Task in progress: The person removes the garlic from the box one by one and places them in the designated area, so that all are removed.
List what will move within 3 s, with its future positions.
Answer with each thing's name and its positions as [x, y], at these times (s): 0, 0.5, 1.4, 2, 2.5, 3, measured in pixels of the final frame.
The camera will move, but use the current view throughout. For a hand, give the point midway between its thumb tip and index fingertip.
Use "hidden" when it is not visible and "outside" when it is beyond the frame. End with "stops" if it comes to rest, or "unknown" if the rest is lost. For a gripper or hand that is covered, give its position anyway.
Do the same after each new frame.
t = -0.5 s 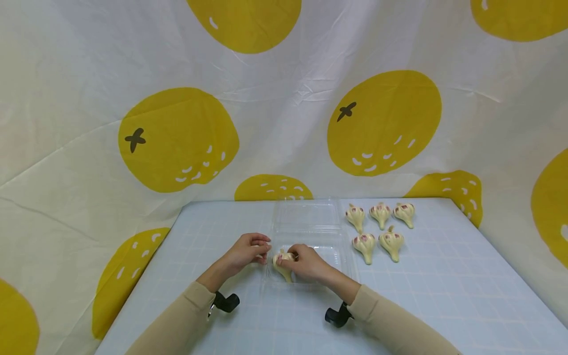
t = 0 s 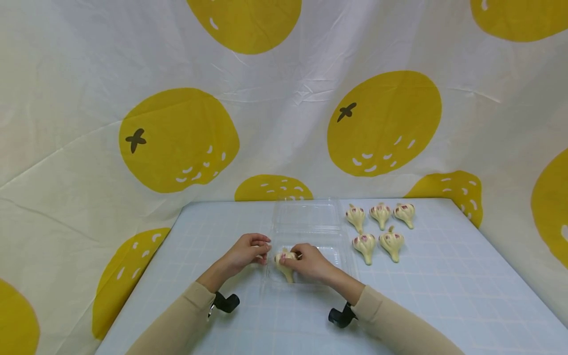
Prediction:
garlic bulb: [285, 263] [298, 258] [347, 238] [397, 222] [416, 228] [417, 238]
right hand: [283, 263] [296, 256] [347, 234] [398, 216] [420, 221] [422, 233]

